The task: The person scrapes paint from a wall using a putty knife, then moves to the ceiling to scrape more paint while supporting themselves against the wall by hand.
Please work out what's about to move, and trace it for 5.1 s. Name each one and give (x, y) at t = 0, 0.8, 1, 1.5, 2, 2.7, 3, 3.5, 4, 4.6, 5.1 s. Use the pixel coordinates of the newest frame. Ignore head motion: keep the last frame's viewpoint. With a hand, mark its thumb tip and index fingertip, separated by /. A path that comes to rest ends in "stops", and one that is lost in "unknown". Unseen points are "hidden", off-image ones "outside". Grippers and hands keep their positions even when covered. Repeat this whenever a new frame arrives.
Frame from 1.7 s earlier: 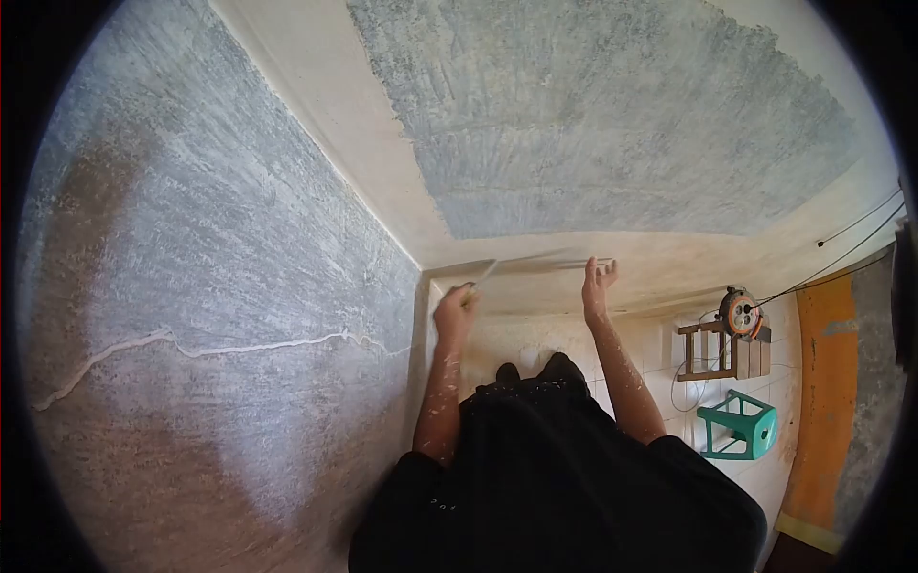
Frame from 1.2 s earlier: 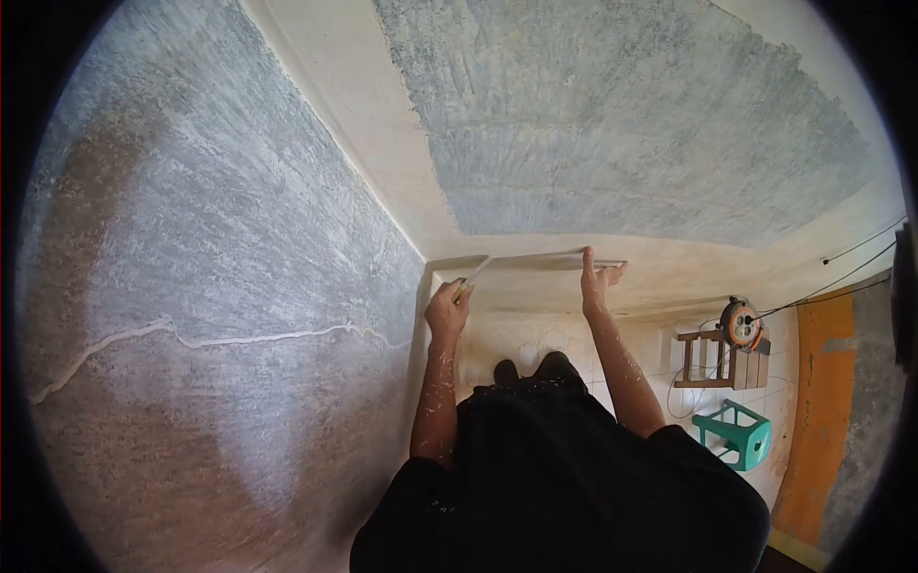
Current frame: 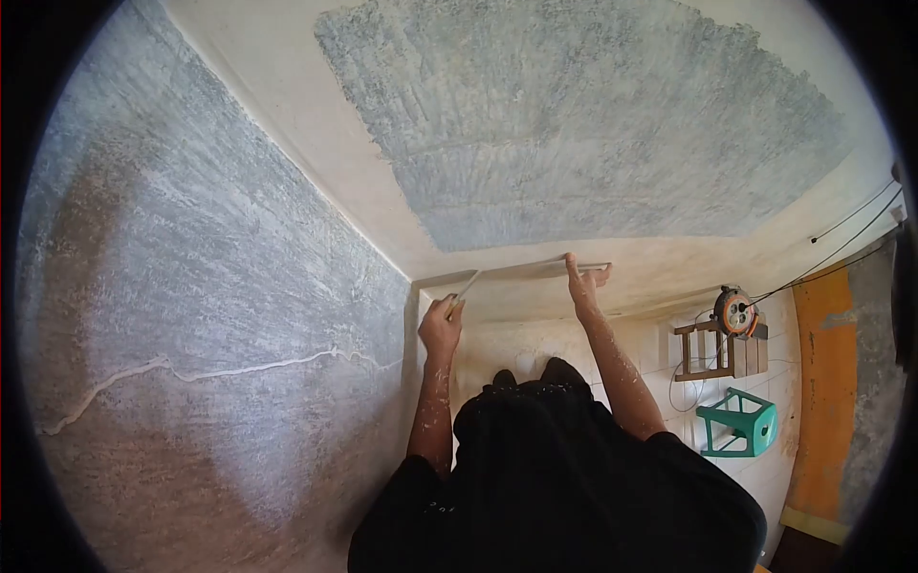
putty knife with yellow-green handle: (460, 294) (447, 298) (448, 299) (450, 296) (479, 294) (484, 303) (452, 299) (461, 302) (463, 299) (465, 291) (463, 303)
left hand: (463, 302)/(455, 295) (448, 308)/(440, 301) (450, 309)/(443, 302) (456, 304)/(448, 295) (476, 300)/(468, 294) (483, 310)/(483, 311) (457, 310)/(466, 313) (462, 310)/(471, 318) (462, 304)/(470, 317) (465, 296)/(471, 313) (465, 312)/(471, 328)
right hand: (566, 253)/(609, 265) (565, 254)/(607, 264) (565, 256)/(609, 268) (566, 252)/(608, 264) (562, 258)/(603, 268) (574, 261)/(605, 268) (594, 268)/(632, 266) (578, 230)/(629, 215) stops

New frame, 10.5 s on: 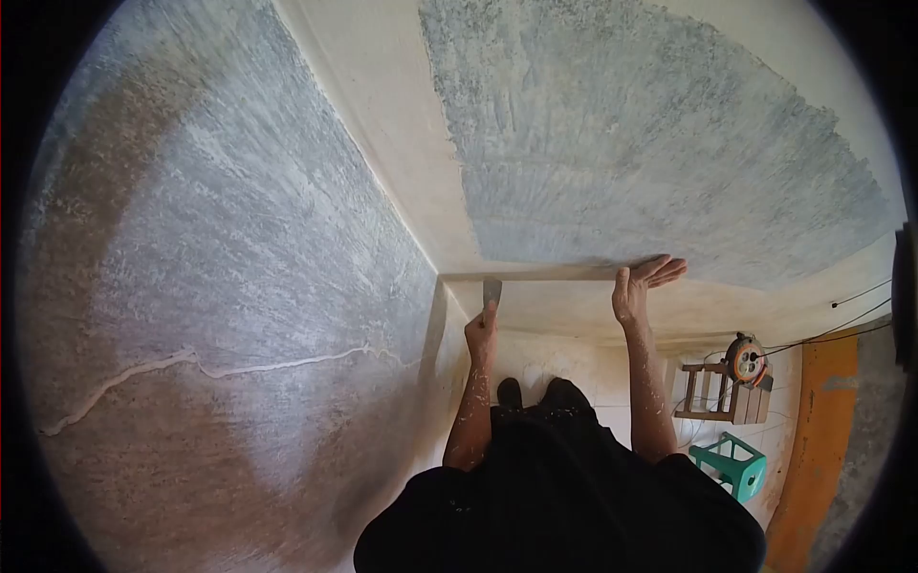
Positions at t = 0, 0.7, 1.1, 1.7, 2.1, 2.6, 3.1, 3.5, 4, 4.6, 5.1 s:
left hand: (494, 304)/(490, 329) (494, 307)/(492, 331) (493, 310)/(493, 331) (502, 320)/(498, 327) (495, 328)/(491, 334) (500, 319)/(496, 323) (501, 323)/(496, 324) (503, 320)/(499, 323) (501, 323)/(497, 323) (509, 304)/(506, 305) (509, 317)/(504, 319)

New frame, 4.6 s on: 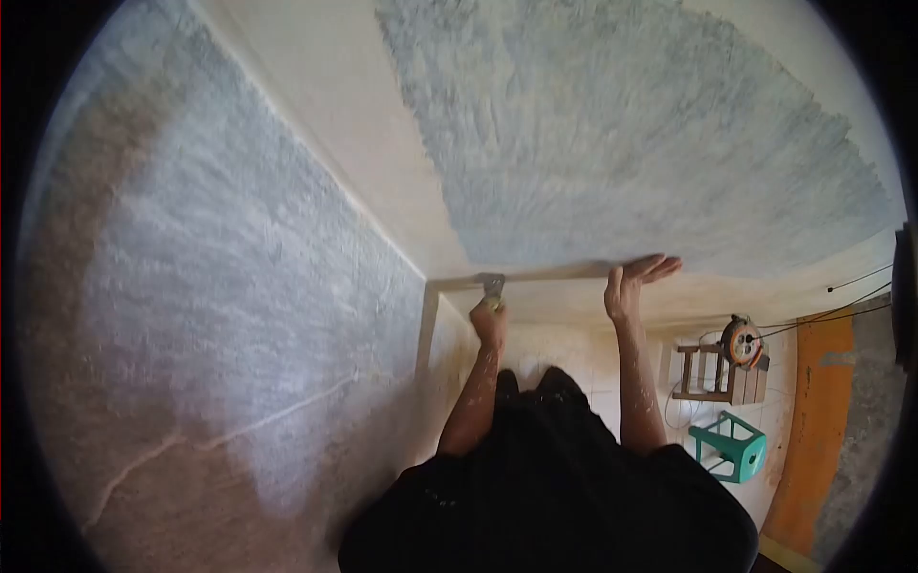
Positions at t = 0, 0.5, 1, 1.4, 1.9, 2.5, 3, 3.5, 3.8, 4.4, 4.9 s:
putty knife with yellow-green handle: (492, 292) (497, 306) (492, 306) (500, 304) (499, 292) (503, 306) (500, 295) (500, 300) (501, 299) (514, 293) (502, 305)
left hand: (500, 305)/(498, 305) (501, 317)/(497, 319) (497, 320)/(492, 321) (501, 319)/(497, 321) (508, 310)/(504, 315) (505, 317)/(502, 317) (506, 310)/(501, 311) (508, 312)/(502, 313) (510, 310)/(505, 312) (518, 297)/(514, 297) (505, 310)/(501, 314)

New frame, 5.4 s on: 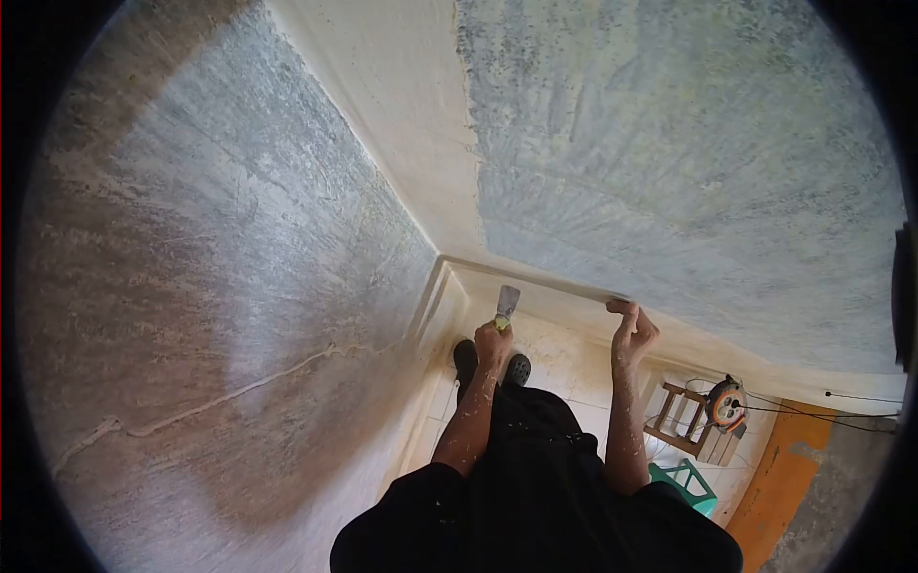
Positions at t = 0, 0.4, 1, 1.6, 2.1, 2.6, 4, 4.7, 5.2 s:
putty knife with yellow-green handle: (505, 309) (506, 301) (508, 298) (514, 287) (505, 288) (506, 291) (509, 295) stops
left hand: (505, 324)/(500, 326) (508, 316)/(502, 316) (511, 310)/(506, 309) (512, 298)/(509, 295) (505, 296)/(502, 296) (506, 306)/(501, 306) (516, 305)/(512, 305) (518, 309)/(515, 308) (518, 315)/(515, 317)
right hand: (631, 300)/(615, 304) (636, 306)/(615, 309) (647, 297)/(613, 307) (653, 303)/(612, 312) stops

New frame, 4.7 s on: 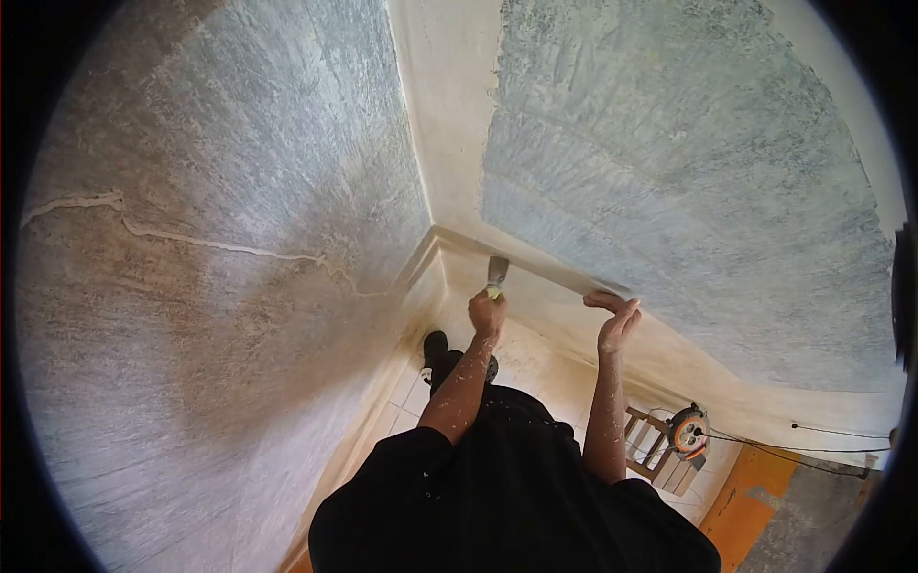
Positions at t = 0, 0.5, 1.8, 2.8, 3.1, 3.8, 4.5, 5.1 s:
putty knife with yellow-green handle: (495, 279) (496, 284) (488, 276) (484, 275) (476, 273) stops
left hand: (498, 294)/(495, 292) (498, 299)/(494, 301) (491, 290)/(488, 297) (485, 288)/(479, 290) (474, 287)/(469, 291) (470, 281)/(465, 287) (477, 282)/(469, 288) (477, 282)/(468, 291)

